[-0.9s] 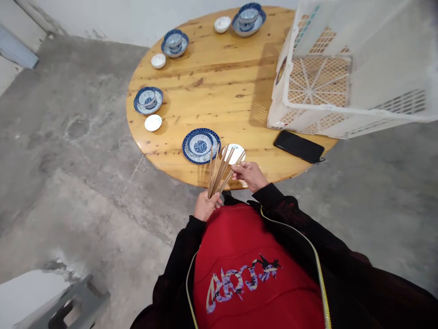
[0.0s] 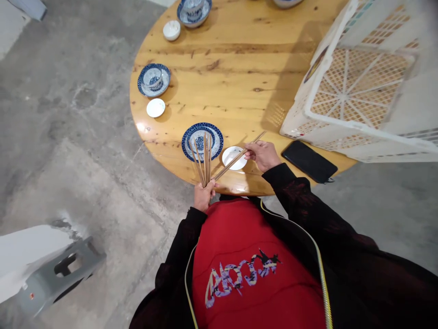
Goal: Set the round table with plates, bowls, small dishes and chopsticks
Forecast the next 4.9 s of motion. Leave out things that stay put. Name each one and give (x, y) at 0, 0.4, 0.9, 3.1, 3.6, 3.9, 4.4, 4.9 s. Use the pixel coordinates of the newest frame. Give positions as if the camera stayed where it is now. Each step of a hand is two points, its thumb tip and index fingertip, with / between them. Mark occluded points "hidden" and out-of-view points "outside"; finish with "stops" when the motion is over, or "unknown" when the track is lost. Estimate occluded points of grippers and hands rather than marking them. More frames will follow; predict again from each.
pair of wooden chopsticks: hidden hidden hidden hidden hidden (162, 171) (131, 173) (137, 129)
bunch of wooden chopsticks: (205, 163) (205, 164) (207, 166) hidden (192, 163) (160, 170) (129, 171) (117, 130)
left hand: (217, 178)/(215, 181) (219, 178)/(217, 185) (219, 181)/(219, 191) unknown
right hand: (240, 144)/(248, 147) (243, 145)/(248, 145) (244, 145)/(252, 148) (252, 136)/(256, 139) (198, 159)/(201, 162) (157, 169)/(170, 172) (125, 165)/(141, 168) (145, 119)/(153, 127)

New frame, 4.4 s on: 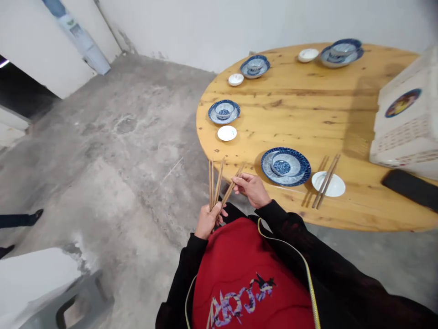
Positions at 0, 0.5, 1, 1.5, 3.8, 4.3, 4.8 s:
pair of wooden chopsticks: (231, 186) (226, 153) (230, 141) (228, 139) hidden (228, 133) (228, 133)
bunch of wooden chopsticks: (214, 186) (195, 146) (200, 130) (202, 127) hidden (197, 109) (174, 99)
left hand: (222, 201)/(226, 208) (202, 156)/(203, 164) (206, 139)/(205, 148) (205, 135)/(202, 143) unknown
right hand: (230, 177)/(237, 183) (232, 137)/(235, 145) (234, 124)/(236, 134) (234, 121)/(236, 130) (253, 123)/(252, 129) (199, 104)/(201, 112) (171, 88)/(176, 99)

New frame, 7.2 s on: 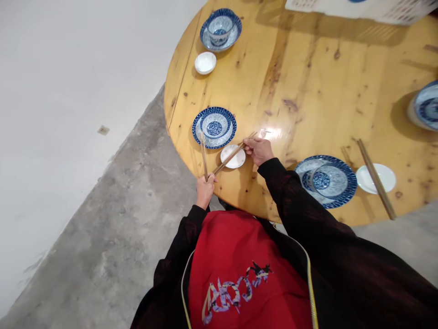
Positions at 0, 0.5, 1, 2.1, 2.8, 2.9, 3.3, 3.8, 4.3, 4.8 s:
pair of wooden chopsticks: (233, 154) (233, 153) (230, 154) (228, 156) (228, 156) (227, 156) (226, 158) (226, 159) (238, 177) (238, 177)
bunch of wooden chopsticks: hidden hidden (195, 163) (197, 168) (195, 173) (193, 172) (191, 175) (193, 175) (203, 179) (154, 185)
right hand: (241, 140)/(249, 142) (243, 138)/(249, 142) (252, 142)/(256, 144) (257, 143)/(257, 132) (255, 155)/(252, 151) (251, 154)/(247, 148) (235, 157)/(231, 155) (238, 156)/(232, 153) (210, 180)/(210, 184) (148, 181)/(154, 185)

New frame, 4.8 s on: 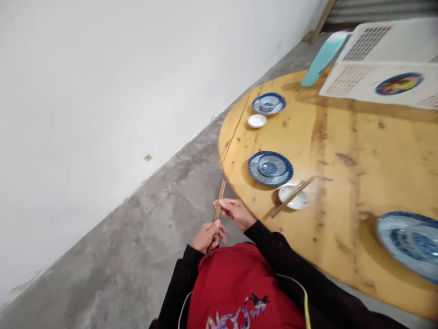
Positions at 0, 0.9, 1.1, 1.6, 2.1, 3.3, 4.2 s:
bunch of wooden chopsticks: (219, 206) (191, 157) (191, 143) (209, 132) (227, 119) (269, 116) (264, 115)
left hand: (221, 217)/(227, 233) (178, 168)/(183, 177) (178, 153)/(180, 163) (193, 135)/(193, 143) (209, 119)/(207, 124) (248, 112)/(244, 116) (248, 110)/(242, 114)
right hand: (219, 200)/(217, 206) (194, 144)/(196, 151) (193, 132)/(194, 139) (218, 121)/(219, 129) (239, 113)/(240, 121) (284, 113)/(281, 118) (284, 114)/(279, 119)

